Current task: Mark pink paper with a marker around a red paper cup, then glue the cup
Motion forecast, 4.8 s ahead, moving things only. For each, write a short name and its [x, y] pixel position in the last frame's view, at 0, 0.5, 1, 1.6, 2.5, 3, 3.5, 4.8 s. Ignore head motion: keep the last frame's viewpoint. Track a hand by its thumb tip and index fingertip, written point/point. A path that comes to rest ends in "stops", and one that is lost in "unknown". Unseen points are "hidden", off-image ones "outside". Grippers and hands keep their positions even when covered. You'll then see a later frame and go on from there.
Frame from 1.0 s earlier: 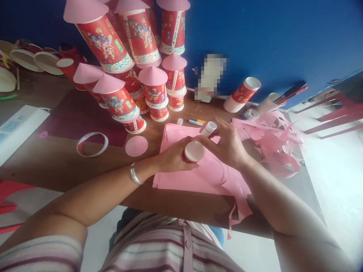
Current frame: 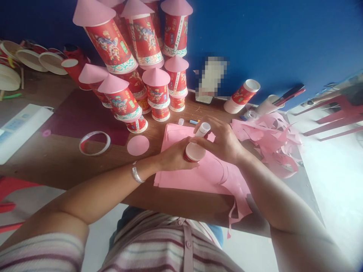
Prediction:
white glue stick: [202, 131] [198, 128] [191, 131] [193, 142] [189, 149] [208, 149] [199, 150] [208, 152]
left hand: [198, 164]/[202, 146] [199, 164]/[202, 145] [199, 163]/[203, 150] [200, 165]/[200, 156] [197, 166]/[192, 159] [198, 165]/[201, 156] [195, 166]/[196, 157] [197, 165]/[200, 157]
right hand: [189, 136]/[198, 136] [186, 134]/[195, 134] [179, 137]/[190, 137] [184, 146]/[189, 144] [179, 155]/[185, 152] [195, 154]/[200, 152] [188, 155]/[193, 154] [196, 157]/[201, 156]

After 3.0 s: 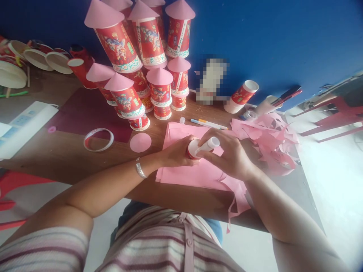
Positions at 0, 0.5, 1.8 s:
white glue stick: [209, 145] [200, 146] [209, 148]

